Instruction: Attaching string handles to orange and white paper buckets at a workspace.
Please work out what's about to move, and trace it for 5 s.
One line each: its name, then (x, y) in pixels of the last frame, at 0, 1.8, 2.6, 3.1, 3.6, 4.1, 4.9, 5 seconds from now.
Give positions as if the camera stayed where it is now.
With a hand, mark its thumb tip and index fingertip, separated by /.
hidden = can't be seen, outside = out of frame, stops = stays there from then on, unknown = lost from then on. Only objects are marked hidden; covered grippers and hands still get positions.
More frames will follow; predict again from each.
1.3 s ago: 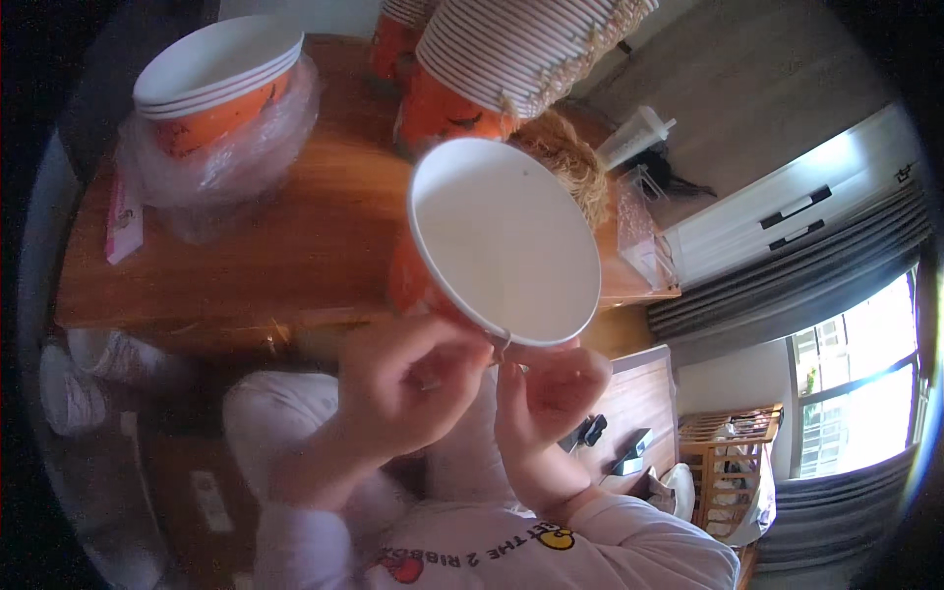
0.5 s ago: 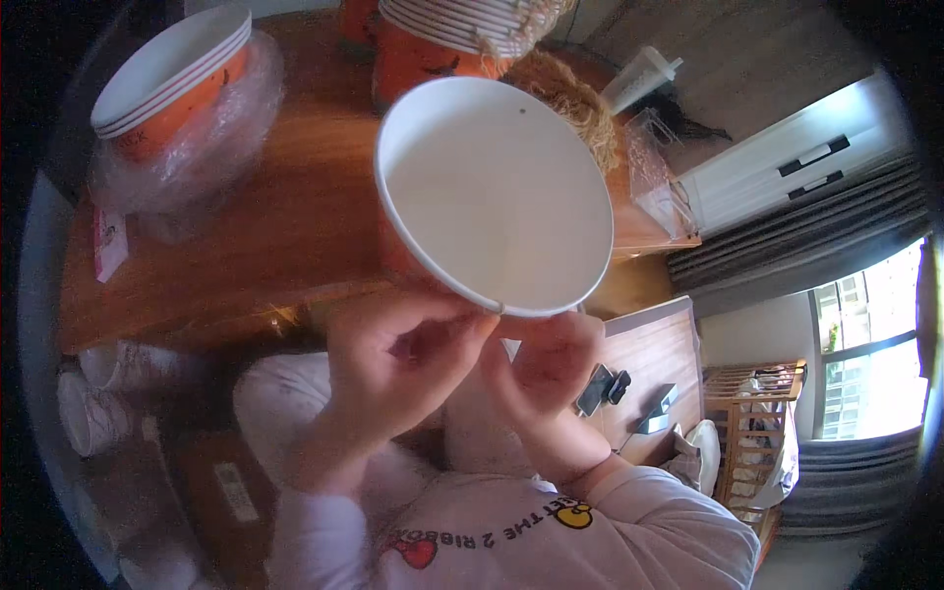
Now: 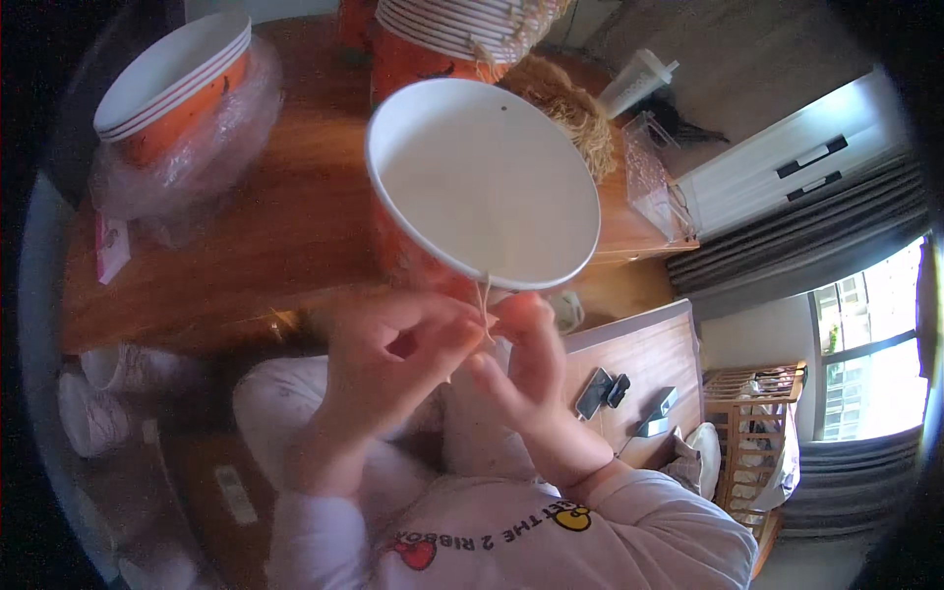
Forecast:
orange and white paper bucket: (479, 192) (511, 258) (509, 197) (502, 198) (501, 199) (505, 196) (512, 187) (491, 183)
tan twine string: (485, 307) (620, 295) (610, 296) (602, 237) (603, 244) (603, 241) (558, 217) (553, 214)
left hand: (475, 326)/(465, 324) (234, 303)/(230, 247) (480, 334)/(513, 365) (506, 358)/(497, 368) (524, 373)/(526, 353) (480, 313)/(480, 323) (460, 308)/(450, 293) (463, 307)/(457, 289)
right hand: (463, 358)/(479, 318) (683, 346)/(646, 361) (635, 338)/(601, 350) (589, 355)/(653, 321) (544, 359)/(601, 322) (560, 347)/(588, 326) (519, 343)/(531, 280) (470, 326)/(481, 272)

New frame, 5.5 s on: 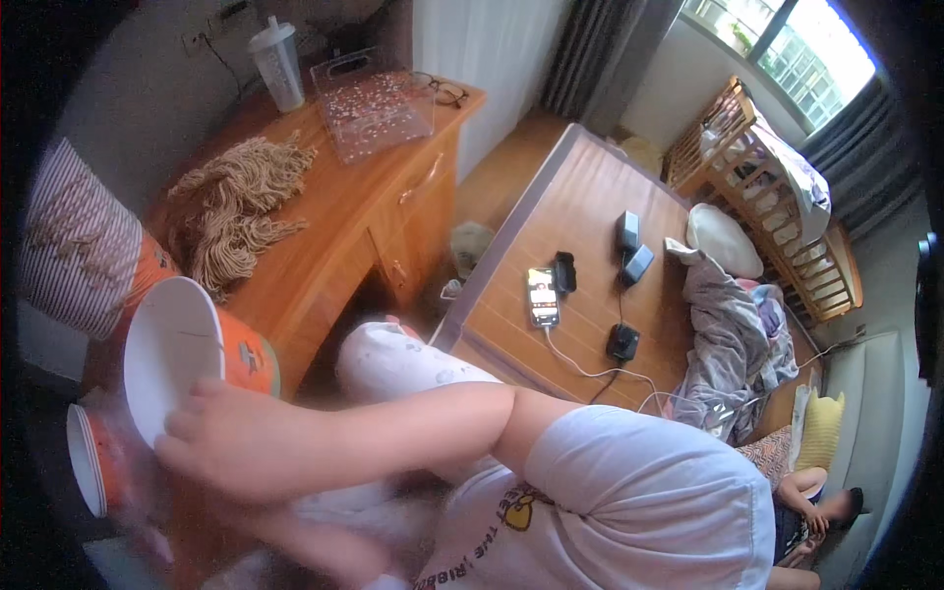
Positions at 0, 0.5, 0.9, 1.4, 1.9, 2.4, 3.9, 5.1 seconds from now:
orange and white paper bucket: (192, 357) (191, 370) (183, 363) (178, 343) (173, 338) (175, 342) (171, 366) (154, 394)
tan twine string: (211, 342) (204, 359) (194, 357) (209, 352) (226, 345) (229, 335) (216, 347) (180, 387)
left hand: (256, 407)/(251, 386) (197, 441)/(189, 422) (178, 471)/(176, 456) (197, 436)/(196, 436) (217, 426)/(209, 423) (222, 419)/(216, 418) (236, 429)/(223, 425) (224, 450)/(201, 451)
right hand: (212, 481)/(198, 454) (256, 517)/(237, 494) (248, 472)/(243, 453) (254, 450)/(232, 425) (243, 441)/(218, 419) (261, 413)/(237, 391) (258, 415)/(234, 405) (224, 445)/(196, 445)

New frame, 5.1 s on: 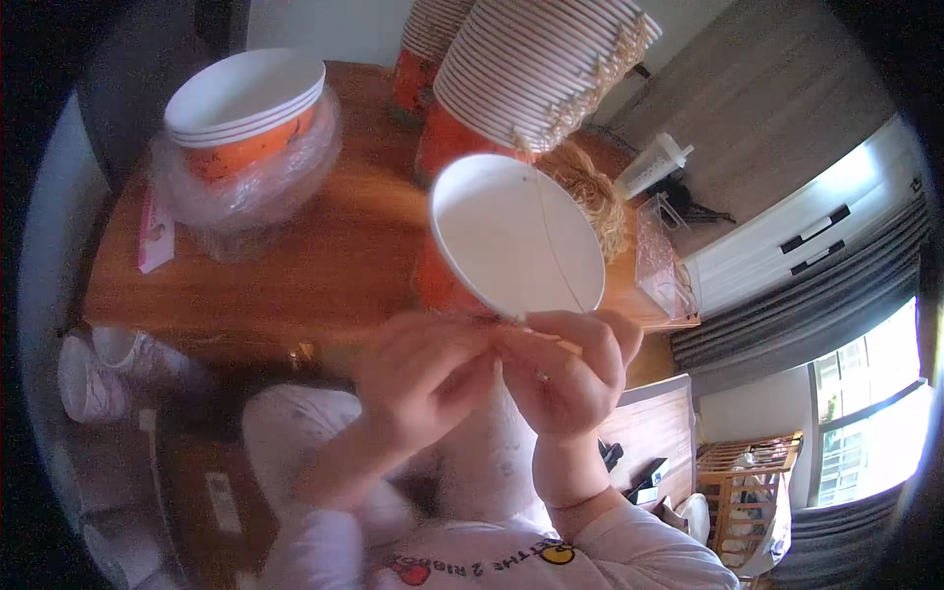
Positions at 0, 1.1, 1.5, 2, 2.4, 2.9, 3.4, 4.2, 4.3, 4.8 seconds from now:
tan twine string: (571, 295) (573, 302) (572, 302) (575, 305) (575, 308) (577, 308) (579, 313) (574, 320) (574, 322) (558, 334)
left hand: (482, 351)/(489, 332) (469, 352)/(476, 335) (479, 358)/(474, 340) (481, 357)/(479, 343) (474, 356)/(475, 344) (478, 359)/(476, 352) (484, 349)/(487, 331) (490, 355)/(488, 339) (486, 354)/(485, 340) (499, 367)/(494, 357)
right hand: (503, 353)/(508, 330) (496, 357)/(540, 361) (496, 353)/(539, 365) (501, 349)/(540, 356) (509, 348)/(537, 369) (504, 354)/(529, 356) (510, 360)/(558, 354) (493, 371)/(534, 369) (497, 373)/(537, 371) (502, 381)/(538, 377)

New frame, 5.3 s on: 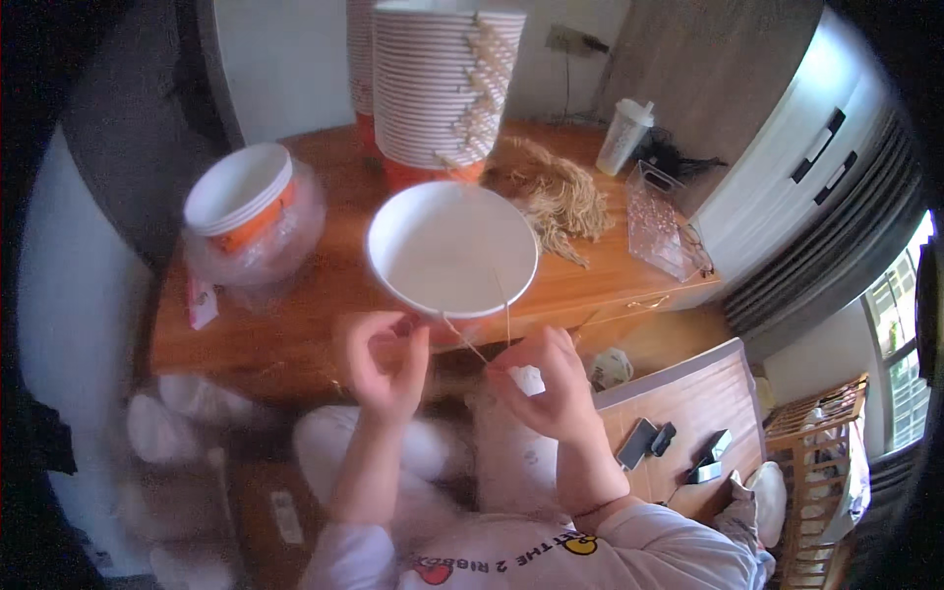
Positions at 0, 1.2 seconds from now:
orange and white paper bucket: (451, 258) outside
tan twine string: (506, 327) (577, 5)
left hand: (427, 327)/(401, 309) outside
right hand: (496, 376)/(510, 360) (494, 306)/(467, 303)

